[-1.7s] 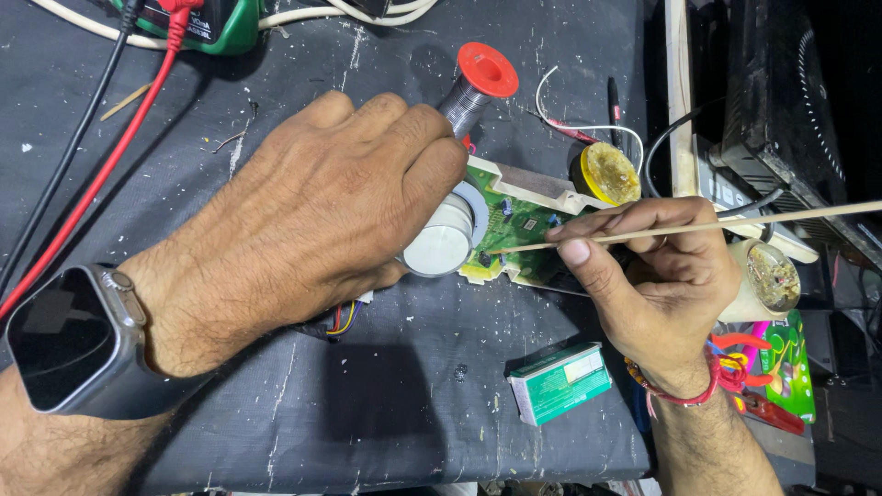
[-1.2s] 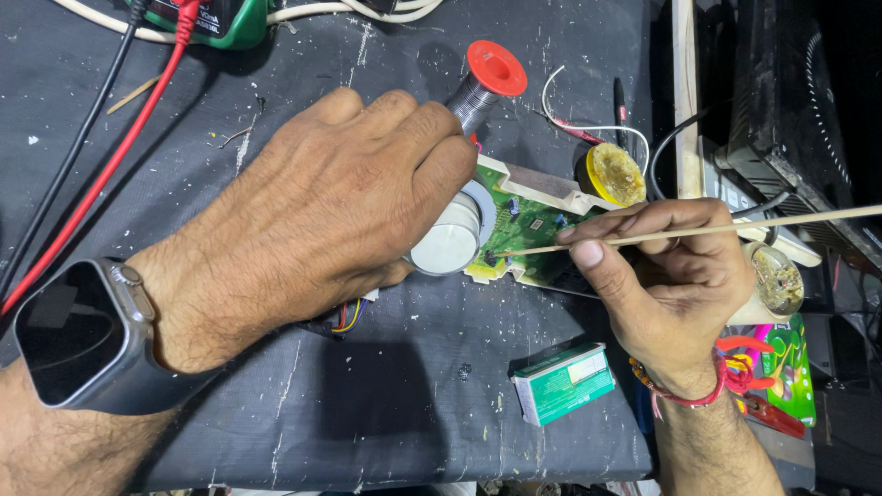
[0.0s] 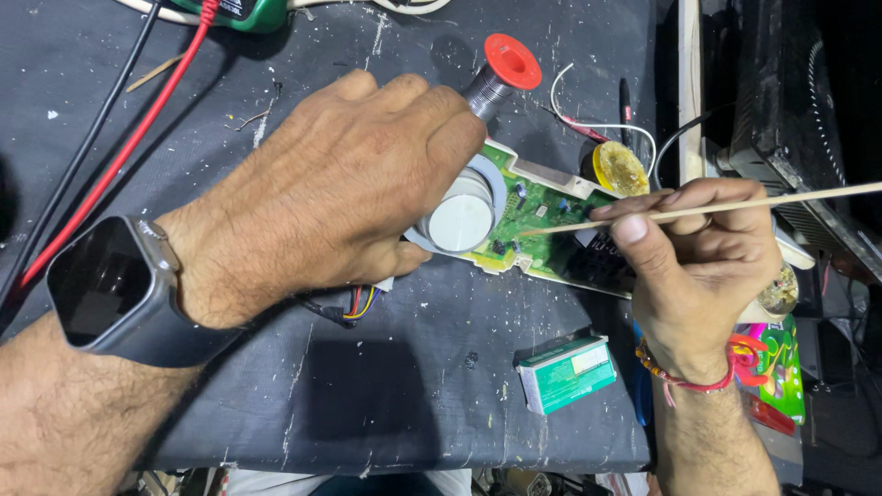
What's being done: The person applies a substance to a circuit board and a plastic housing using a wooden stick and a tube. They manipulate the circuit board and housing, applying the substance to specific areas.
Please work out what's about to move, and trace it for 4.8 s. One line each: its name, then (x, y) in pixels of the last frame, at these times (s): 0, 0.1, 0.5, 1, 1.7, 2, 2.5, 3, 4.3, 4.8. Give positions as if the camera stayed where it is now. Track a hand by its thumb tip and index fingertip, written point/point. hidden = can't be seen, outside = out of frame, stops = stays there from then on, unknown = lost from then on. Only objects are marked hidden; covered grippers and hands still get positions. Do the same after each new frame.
green circuit board in white housing with silver knob: (540, 220) (537, 218) (509, 228) (502, 221) (508, 236) (510, 224) stops
thin wooden stick: (717, 208) (747, 208) (852, 396) (738, 454) (714, 474) (689, 485) (650, 490) (631, 475) (646, 478) (637, 471)
left hand: (428, 244)/(455, 148) (427, 255)/(450, 141) (417, 279)/(403, 175) (420, 270)/(438, 158) (508, 308)/(532, 226) (570, 335)/(597, 268) (573, 408)/(566, 349) (567, 415)/(571, 354) (569, 418)/(570, 362) (567, 420)/(564, 361)
right hand: (631, 216)/(679, 204) (667, 207)/(710, 208) (863, 388)/(881, 397) (704, 423)/(724, 442) (686, 442)/(706, 460) (662, 442)/(691, 463) (619, 441)/(656, 470) (609, 424)/(634, 451) (617, 424)/(645, 449) (611, 425)/(639, 442)

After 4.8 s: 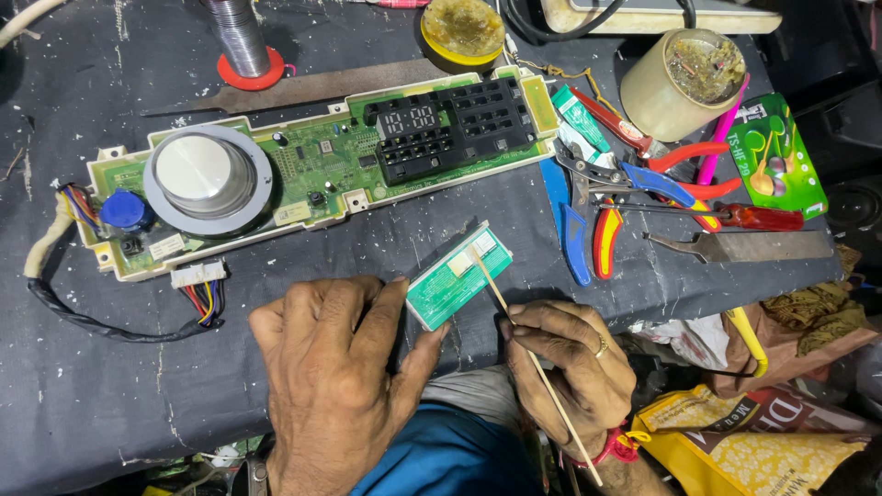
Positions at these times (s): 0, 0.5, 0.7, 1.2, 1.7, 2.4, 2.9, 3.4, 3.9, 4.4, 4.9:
thin wooden stick: (535, 362) (592, 378) (567, 378) (557, 367) (596, 347) (617, 343) (594, 338) (576, 379) (677, 271) (560, 346) (260, 200)
left hand: (436, 341)/(402, 285) (436, 341)/(402, 286) (436, 346)/(402, 291) (435, 346)/(402, 291) (434, 348)/(400, 293) (280, 390)/(149, 256) (188, 262)/(109, 30) (178, 297)/(59, 42) (202, 280)/(109, 144) (179, 268)/(78, 138) (157, 288)/(25, 102)
right hand: (505, 324)/(526, 333) (549, 326)/(578, 345) (529, 326)/(556, 344) (517, 331)/(537, 337) (561, 329)/(583, 330) (591, 327)/(608, 333) (560, 317)/(572, 317) (547, 342)/(565, 367) (702, 278)/(676, 279) (569, 322)/(646, 325) (260, 198)/(215, 131)

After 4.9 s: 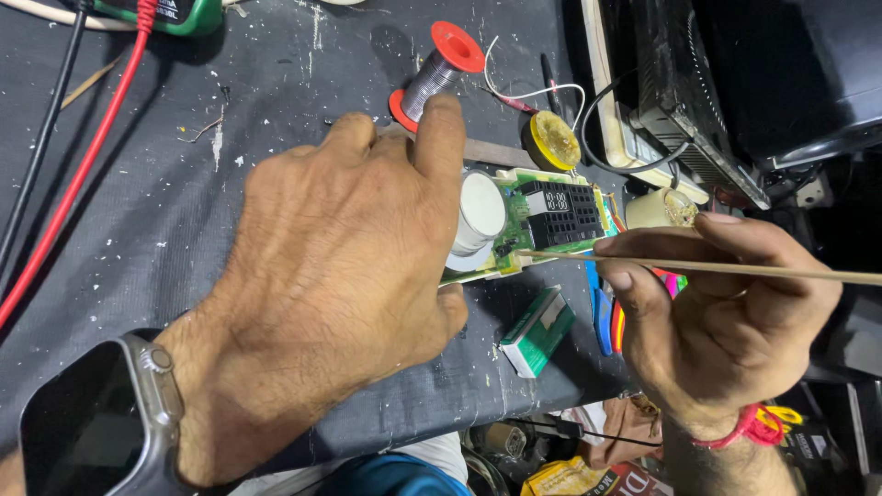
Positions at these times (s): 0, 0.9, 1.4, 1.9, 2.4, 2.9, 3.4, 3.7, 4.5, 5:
thin wooden stick: (710, 267) (703, 234) (698, 254) (695, 262) (685, 284) (681, 288) (678, 280) (682, 267) (694, 194) (691, 168)
left hand: (433, 293)/(418, 117) (439, 286)/(443, 93) (434, 284)/(447, 96) (440, 272)/(447, 109) (431, 283)/(441, 103) (430, 273)/(442, 100) (423, 273)/(438, 109) (422, 273)/(444, 112) (427, 266)/(450, 117) (433, 264)/(461, 116)
right hand: (623, 254)/(724, 228) (566, 248)/(631, 206) (559, 250)/(617, 211) (558, 253)/(611, 210) (561, 261)/(591, 238) (551, 266)/(573, 240) (561, 261)/(595, 232) (549, 258)/(602, 235) (586, 228)/(647, 186) (590, 208)/(648, 164)

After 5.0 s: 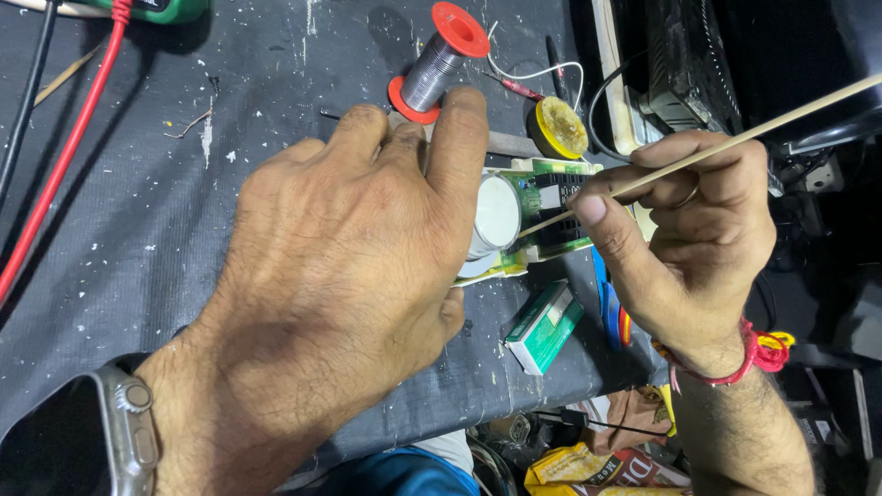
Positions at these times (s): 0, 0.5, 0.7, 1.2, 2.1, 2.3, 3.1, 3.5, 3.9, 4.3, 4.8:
green circuit board in white housing with silver knob: (528, 214) (527, 215) (526, 216) (518, 212) (490, 200) (497, 202) (505, 200) stops
thin wooden stick: (703, 156) (707, 154) (706, 163) (721, 170) (676, 232) (665, 237) (687, 411) (685, 405) (678, 404) (686, 384) (705, 392)
small green and white box: (544, 327) (544, 327) (544, 327) (544, 327) (544, 327) (544, 327) (544, 327) (558, 326) (568, 328) (581, 329) (582, 339)
left hand: (426, 261)/(451, 103) (429, 274)/(450, 101) (431, 275)/(448, 100) (441, 294)/(439, 86) (421, 265)/(424, 68) (429, 264)/(442, 75) (576, 325)/(597, 248) (606, 372)/(601, 323) (596, 371)/(591, 327) (594, 377)/(586, 332) (620, 416)/(604, 314)
right hand: (593, 199)/(656, 151) (588, 202)/(649, 156) (592, 207)/(656, 161) (607, 213)/(662, 172) (605, 243)/(620, 226) (597, 247)/(611, 236) (654, 381)/(678, 391) (643, 373)/(682, 378) (628, 372)/(661, 373) (655, 369)/(669, 374) (690, 371)/(689, 379)

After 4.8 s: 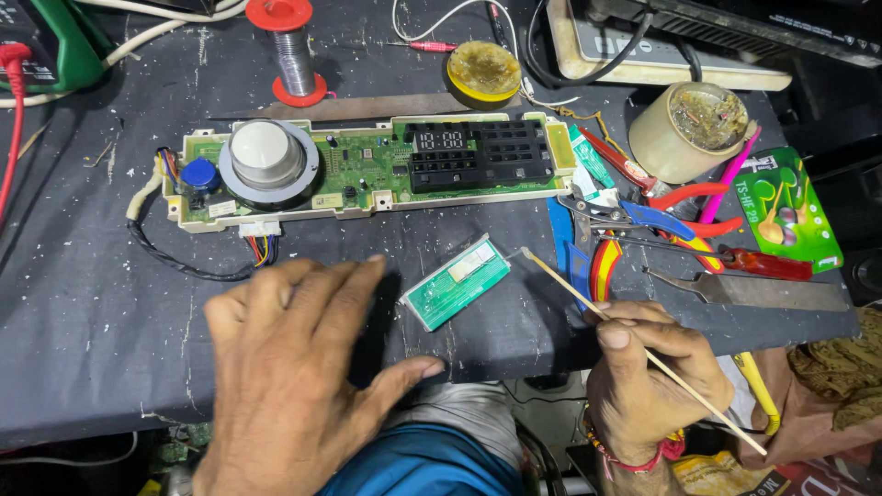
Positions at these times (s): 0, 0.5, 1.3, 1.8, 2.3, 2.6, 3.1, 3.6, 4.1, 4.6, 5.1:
green circuit board in white housing with silver knob: (369, 167) (369, 167) (376, 168) (368, 115) (342, 80) (345, 92) (352, 98) (351, 97) (354, 97) stops
thin wooden stick: (641, 349) (637, 341) (670, 272) (637, 205) (483, 250) (461, 251) stops
left hand: (431, 368)/(372, 257) (269, 263)/(209, 74) (283, 227)/(268, 107) (290, 193)/(227, 65) (291, 183)/(194, 42) (288, 189)/(193, 54) (288, 195)/(192, 58) stops
right hand: (614, 322)/(625, 333) (612, 326)/(623, 330) (674, 261)/(648, 286) (627, 213)/(645, 224) (446, 237)/(481, 238) (416, 221)/(432, 210) (409, 204)/(427, 203) (409, 204)/(431, 202) (409, 204)/(437, 205) (420, 206)/(445, 211) (412, 209)/(438, 211)

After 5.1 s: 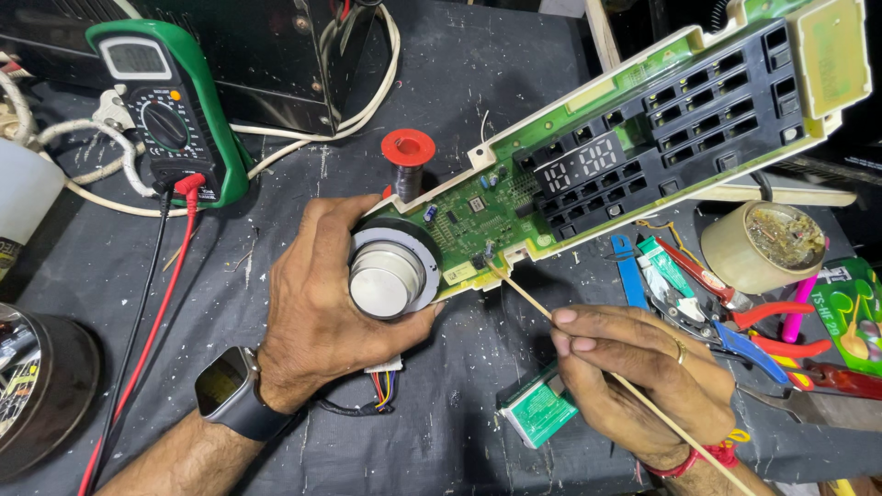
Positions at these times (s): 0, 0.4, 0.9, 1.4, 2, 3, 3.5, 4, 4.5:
thin wooden stick: (620, 379) (617, 383) (615, 385) (618, 383) (619, 383) (621, 381) (619, 383) (611, 388) (601, 396)
right hand: (555, 329)/(590, 339) (555, 333)/(581, 345) (558, 345)/(578, 356) (557, 337)/(584, 349) (560, 339)/(588, 352) (556, 334)/(575, 341) (563, 329)/(581, 347) (553, 338)/(572, 356) (537, 340)/(555, 351)

